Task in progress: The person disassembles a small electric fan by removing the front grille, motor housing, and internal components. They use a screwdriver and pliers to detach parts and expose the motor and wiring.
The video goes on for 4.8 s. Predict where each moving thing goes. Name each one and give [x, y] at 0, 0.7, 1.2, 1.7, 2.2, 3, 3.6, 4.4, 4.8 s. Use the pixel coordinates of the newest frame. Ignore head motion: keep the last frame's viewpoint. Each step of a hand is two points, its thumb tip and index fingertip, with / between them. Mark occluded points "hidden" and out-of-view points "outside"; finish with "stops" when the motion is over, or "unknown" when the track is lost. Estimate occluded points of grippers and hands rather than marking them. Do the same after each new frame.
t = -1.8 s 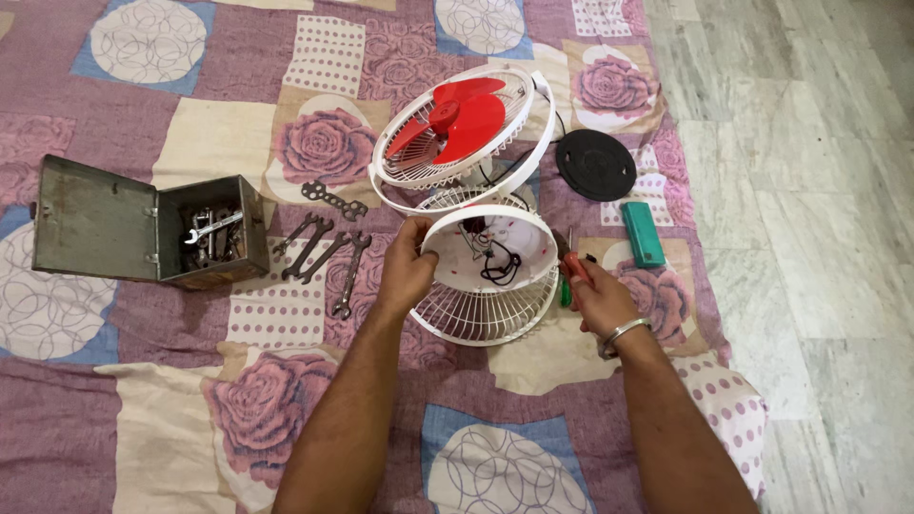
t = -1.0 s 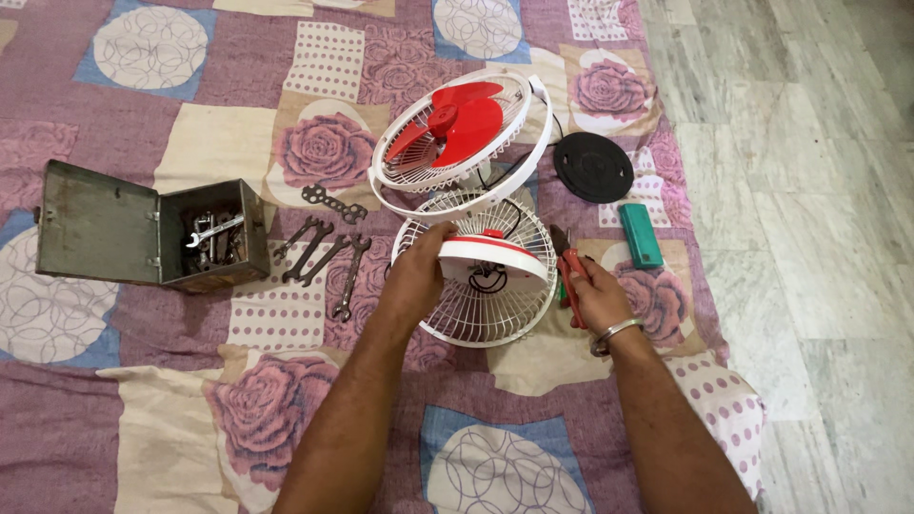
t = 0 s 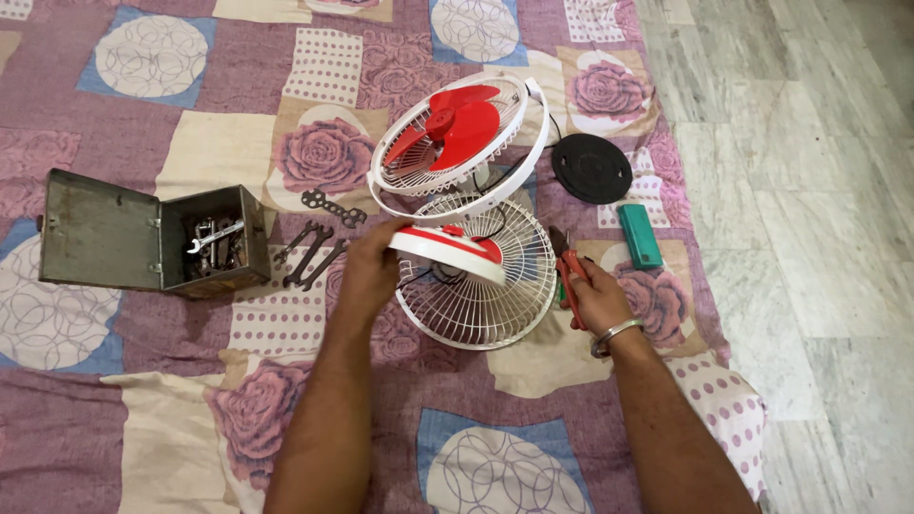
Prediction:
round red and white fan base: [447, 253] [356, 268] [359, 283] [345, 301] [352, 292] stops
white fan head with red blades: [457, 146] [457, 146] [457, 146] [457, 146] [457, 146] [459, 147] [448, 140] [391, 127] [385, 127]
left hand: [393, 247]/[410, 219] [322, 243]/[330, 223] [303, 287]/[327, 249] [320, 274]/[319, 261] [449, 258]/[436, 217] [464, 240]/[449, 216] [445, 212]/[422, 215] [397, 189]/[371, 208] [383, 178]/[354, 198]

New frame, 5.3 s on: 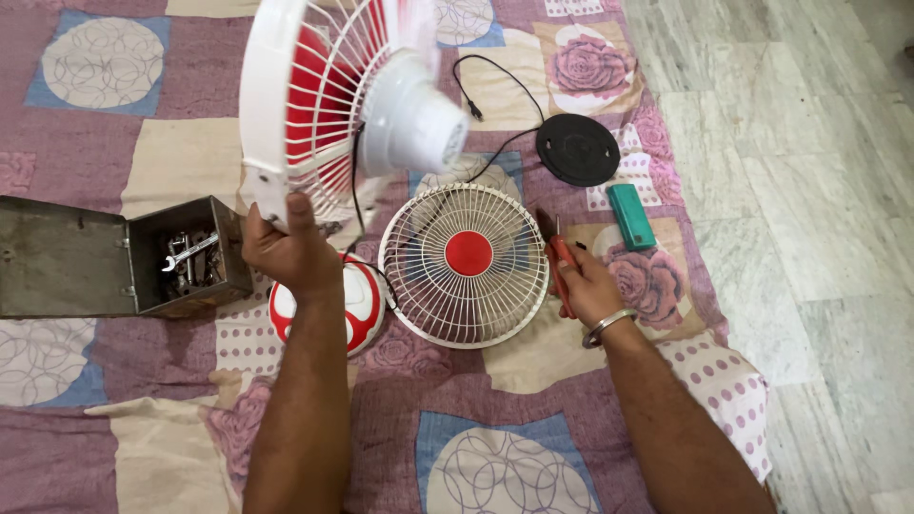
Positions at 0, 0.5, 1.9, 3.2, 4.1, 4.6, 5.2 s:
white fan head with red blades: [357, 107] [467, 176] [466, 231] [463, 235] stops
red-handled pliers: [558, 253] [585, 243] [602, 245] [620, 241] [610, 247] [610, 247] hidden
green-handled screwdriver: hidden [560, 274] [560, 274] [560, 274] [559, 277] [636, 229] [573, 214]
left hand: [294, 201]/[301, 214] [323, 184]/[329, 231] [356, 213]/[369, 218] [369, 234]/[363, 224] [454, 246]/[423, 200] [478, 263]/[441, 207] [479, 265]/[438, 208]
right hand: [563, 264]/[560, 243] [598, 238]/[587, 225] [607, 235]/[596, 231] [619, 252]/[621, 236] [553, 297]/[557, 273] [624, 220]/[626, 219] [590, 211]/[590, 196]

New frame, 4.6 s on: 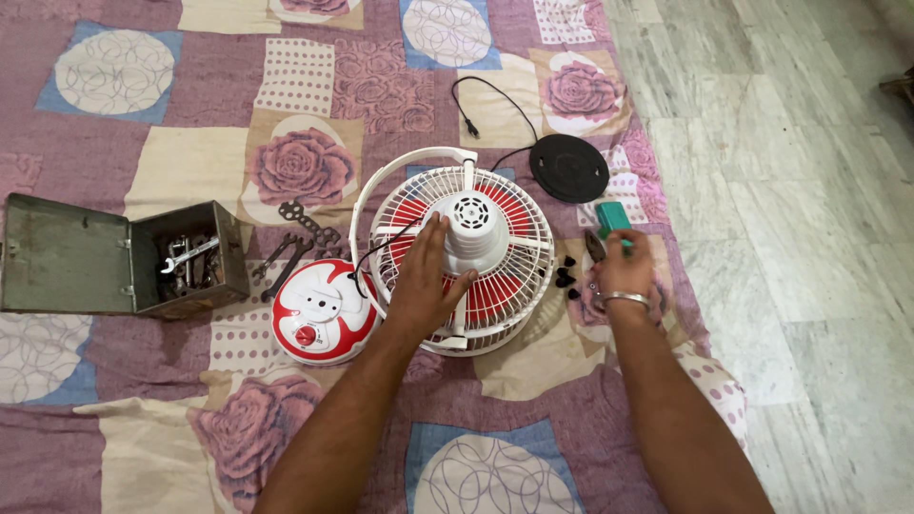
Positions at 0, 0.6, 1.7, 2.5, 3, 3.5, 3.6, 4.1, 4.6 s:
green-handled screwdriver: [624, 244] [571, 223] [509, 200] [501, 201] [502, 207] [489, 166] [489, 168] [489, 190] [504, 164]
right hand: [612, 237]/[614, 236] [582, 224]/[582, 210] [502, 196]/[514, 189] [495, 200]/[508, 190] [493, 209]/[506, 195] [483, 163]/[512, 112] [484, 166]/[507, 116] [477, 159]/[497, 155] [487, 148]/[530, 120]

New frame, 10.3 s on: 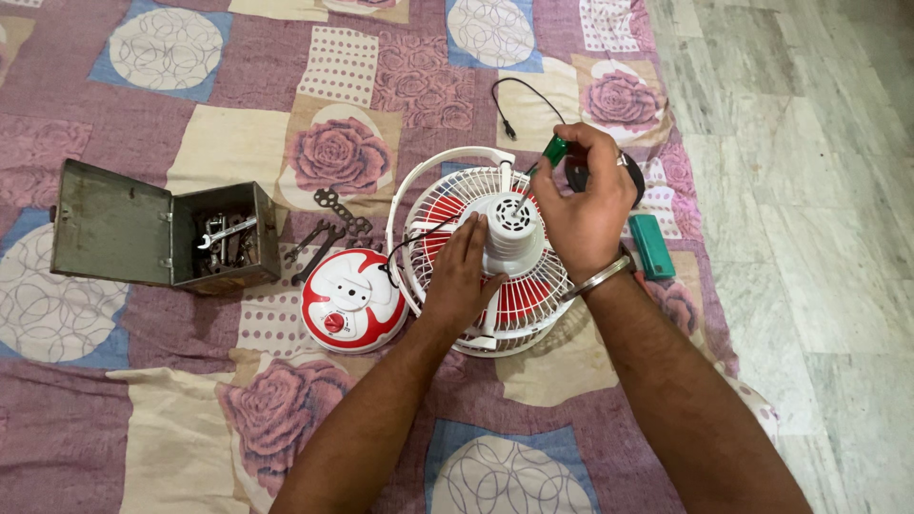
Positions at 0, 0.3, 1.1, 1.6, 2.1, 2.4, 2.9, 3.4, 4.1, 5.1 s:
green-handled screwdriver: [540, 167] [540, 172] [540, 172] [540, 171] [542, 170] [545, 169] [540, 174] [546, 173] [529, 214] [532, 208]
right hand: [540, 158]/[563, 130] [537, 159]/[563, 142] [532, 159]/[569, 142] [536, 155]/[566, 141] [537, 159]/[567, 138] [550, 158]/[572, 131] [534, 167]/[567, 147] [542, 165]/[574, 139] [504, 217]/[524, 209] [517, 210]/[524, 201]

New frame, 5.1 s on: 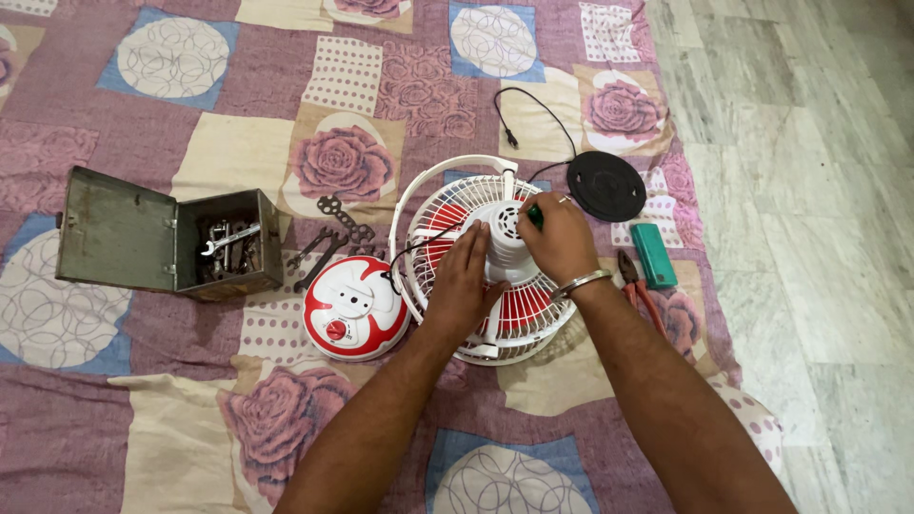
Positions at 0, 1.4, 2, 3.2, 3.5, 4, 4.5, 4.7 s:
green-handled screwdriver: [536, 216] [645, 282] [665, 264] [587, 247] [593, 242] [594, 240] [595, 248] [594, 249]
right hand: [520, 218]/[527, 208] [627, 286]/[635, 280] [649, 255]/[656, 252] [590, 253]/[600, 241] [606, 241]/[607, 236] [609, 237]/[606, 237] [631, 247]/[611, 250] [633, 250]/[610, 252]

